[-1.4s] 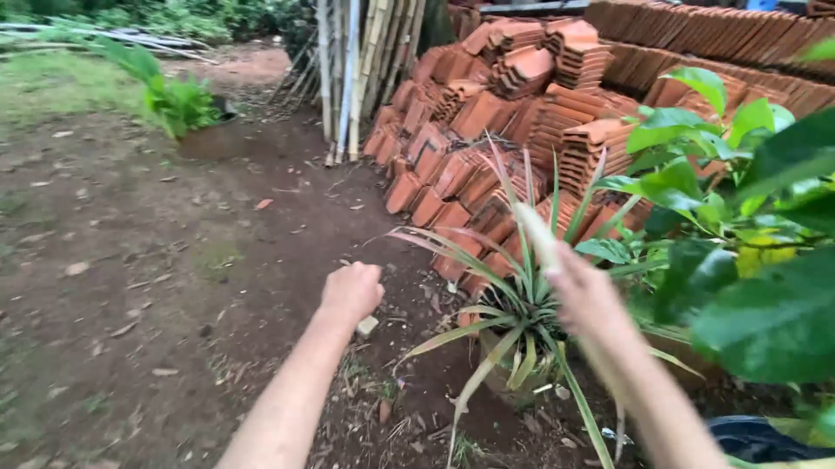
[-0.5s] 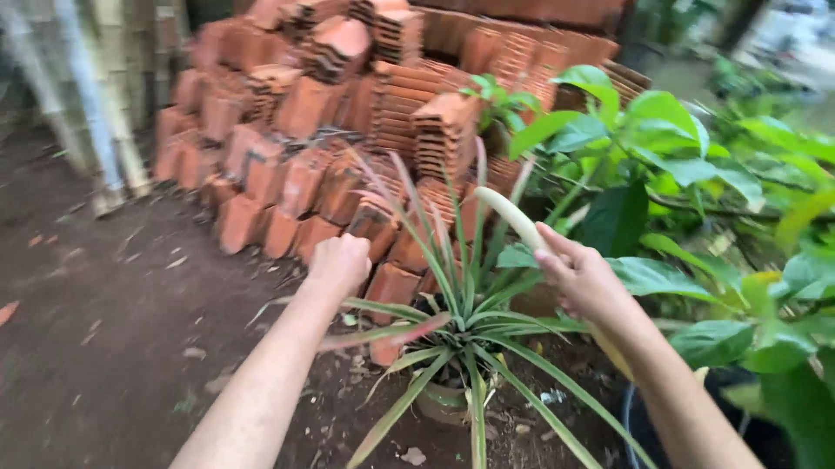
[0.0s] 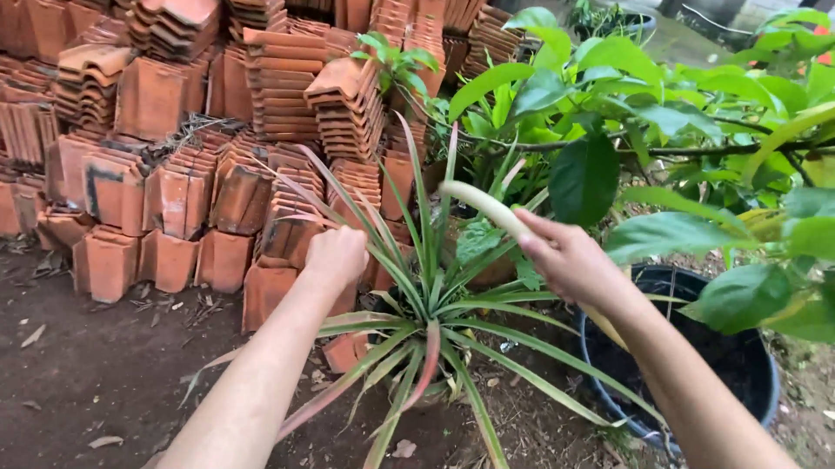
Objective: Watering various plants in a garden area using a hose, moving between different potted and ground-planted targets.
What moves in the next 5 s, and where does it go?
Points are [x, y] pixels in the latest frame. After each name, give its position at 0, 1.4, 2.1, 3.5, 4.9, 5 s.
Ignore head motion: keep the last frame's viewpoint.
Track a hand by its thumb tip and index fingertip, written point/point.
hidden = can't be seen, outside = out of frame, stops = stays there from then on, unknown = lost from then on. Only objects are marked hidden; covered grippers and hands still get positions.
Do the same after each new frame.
pale yellow garden hose: [506, 219] [485, 303] [557, 306] [490, 123] [512, 253] [501, 274]
left hand: [360, 251]/[355, 252] [345, 259]/[344, 257] [342, 292]/[340, 296] [342, 233]/[338, 237] [367, 260]/[362, 262] [370, 267]/[365, 269]
right hand: [522, 241]/[514, 217] [513, 328]/[505, 302] [584, 335]/[580, 304] [494, 142]/[498, 131] [537, 269]/[526, 253] [523, 285]/[512, 268]

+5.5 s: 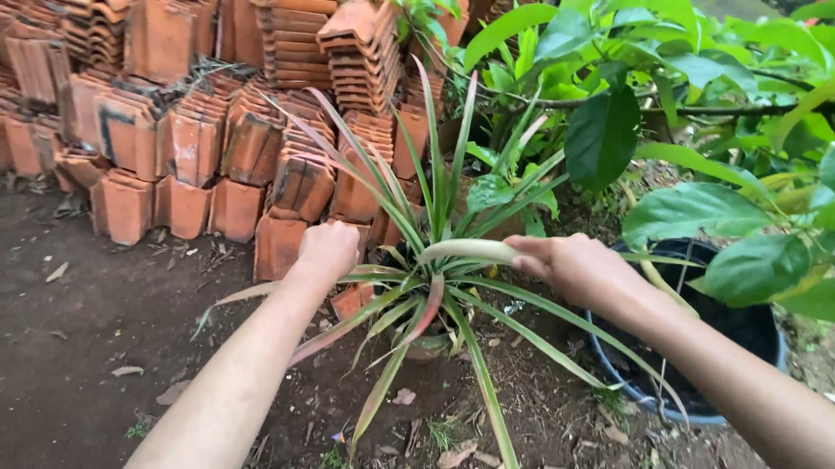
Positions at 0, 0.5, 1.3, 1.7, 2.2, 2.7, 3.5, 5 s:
pale yellow garden hose: [496, 251] [544, 207] [439, 275] [461, 265] [509, 207] [423, 231] [494, 165] [573, 247]
left hand: [352, 250]/[347, 250] [363, 252]/[357, 252] [278, 296]/[269, 297] [281, 295]/[272, 298] [321, 264]/[316, 265] [316, 233]/[315, 234] [371, 209]/[366, 213] [402, 262]/[394, 258]
right hand: [517, 264]/[505, 246] [571, 230]/[564, 214] [464, 282]/[441, 263] [490, 277]/[474, 256] [523, 221]/[516, 202] [441, 245]/[432, 226] [496, 184]/[505, 165] [593, 265]/[583, 243]

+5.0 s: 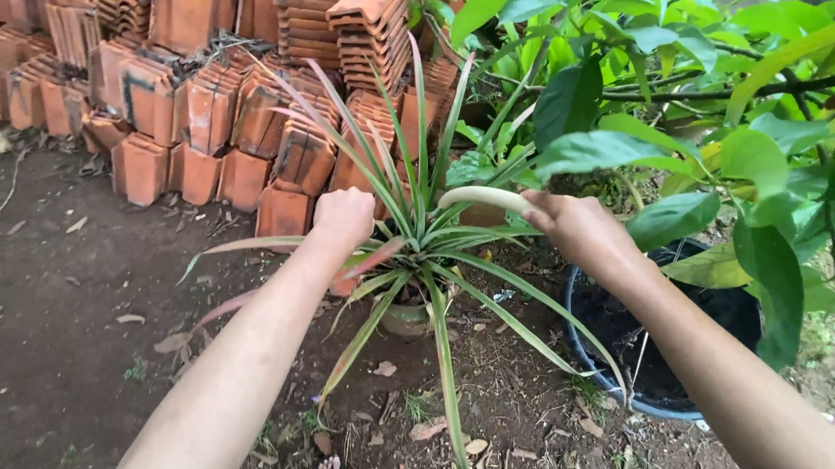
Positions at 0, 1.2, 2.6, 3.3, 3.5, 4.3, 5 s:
pale yellow garden hose: [509, 201] [495, 190] [453, 103] [443, 71] [439, 63] [463, 80] [476, 72]
left hand: [367, 219]/[361, 215] [351, 232]/[350, 232] [348, 200]/[345, 195] [336, 155]/[333, 156] [336, 151]/[335, 153] [346, 153]/[348, 151] [357, 141]/[359, 139]
right hand: [522, 216]/[522, 199] [507, 205]/[510, 192] [456, 122]/[461, 107] [446, 88]/[454, 78] [441, 78]/[450, 69] [463, 94]/[474, 89] [473, 87]/[484, 83]

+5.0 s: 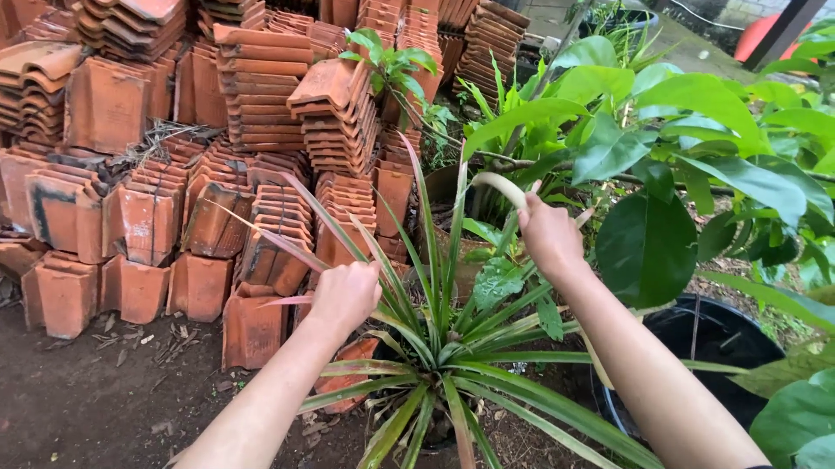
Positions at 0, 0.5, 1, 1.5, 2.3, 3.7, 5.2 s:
pale yellow garden hose: [514, 194] [564, 237] [598, 269] [644, 329] [629, 442] outside [606, 462]
left hand: [374, 284]/[374, 278] [387, 298]/[387, 294] [388, 324]/[385, 317] [415, 361]/[409, 355] [370, 424]/[362, 418] [349, 439]/[345, 430] [357, 426]/[349, 420]
right hand: [517, 215]/[522, 203] [571, 257]/[575, 242] [604, 293]/[610, 276] [655, 366]/[658, 331] outside/[633, 431] outside outside/[619, 453]

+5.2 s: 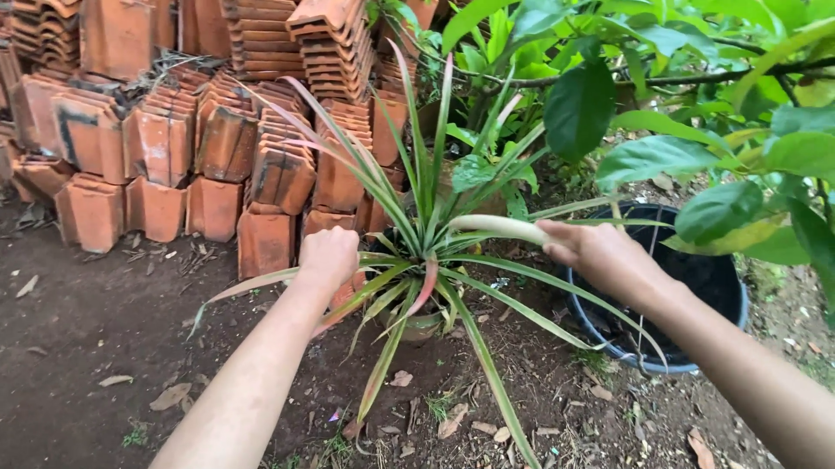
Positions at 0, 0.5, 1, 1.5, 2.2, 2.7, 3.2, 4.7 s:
pale yellow garden hose: [524, 231] [586, 228] [556, 222] [565, 218] [520, 139] [632, 223] [794, 337] outside
left hand: [354, 254]/[347, 253] [341, 255]/[346, 258] [337, 258]/[340, 264] [339, 259]/[342, 263] [355, 258]/[349, 255] [419, 241]/[417, 239] [523, 295]/[516, 298] outside
right hand: [547, 253]/[536, 229] [608, 249]/[602, 226] [573, 235]/[561, 214] [581, 232]/[572, 210] [528, 175]/[524, 149] [648, 256]/[647, 228] [822, 405]/outside outside

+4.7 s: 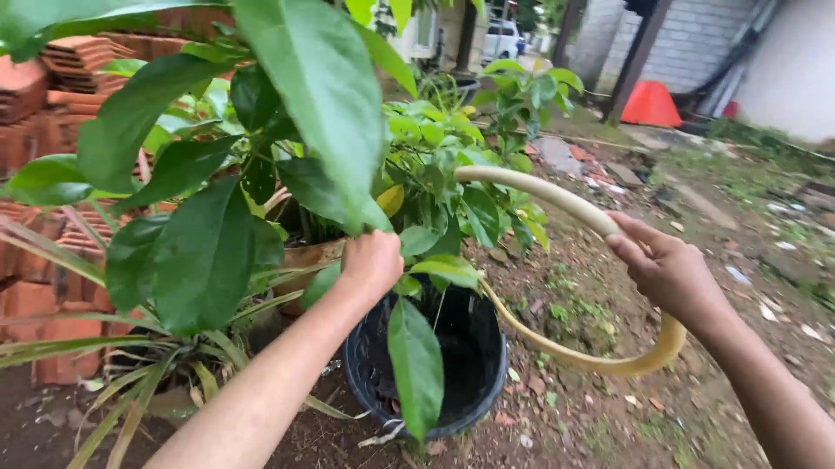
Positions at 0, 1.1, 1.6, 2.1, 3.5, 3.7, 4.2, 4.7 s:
pale yellow garden hose: [594, 219] [586, 130] [568, 86] [550, 73] outside [536, 20] [532, 86] [561, 86]
left hand: [385, 255]/[385, 267] [378, 219]/[375, 228] [389, 188]/[389, 198] [412, 218]/[415, 226] [356, 192]/[366, 210] [361, 195]/[365, 209] [422, 182]/[414, 189] [462, 185]/[454, 192]
right hand: [612, 242]/[606, 218] [606, 144]/[591, 124] [586, 102]/[573, 88] [566, 77]/[546, 76] outside [554, 25]/[524, 15] [544, 83]/[528, 80] [571, 88]/[553, 87]

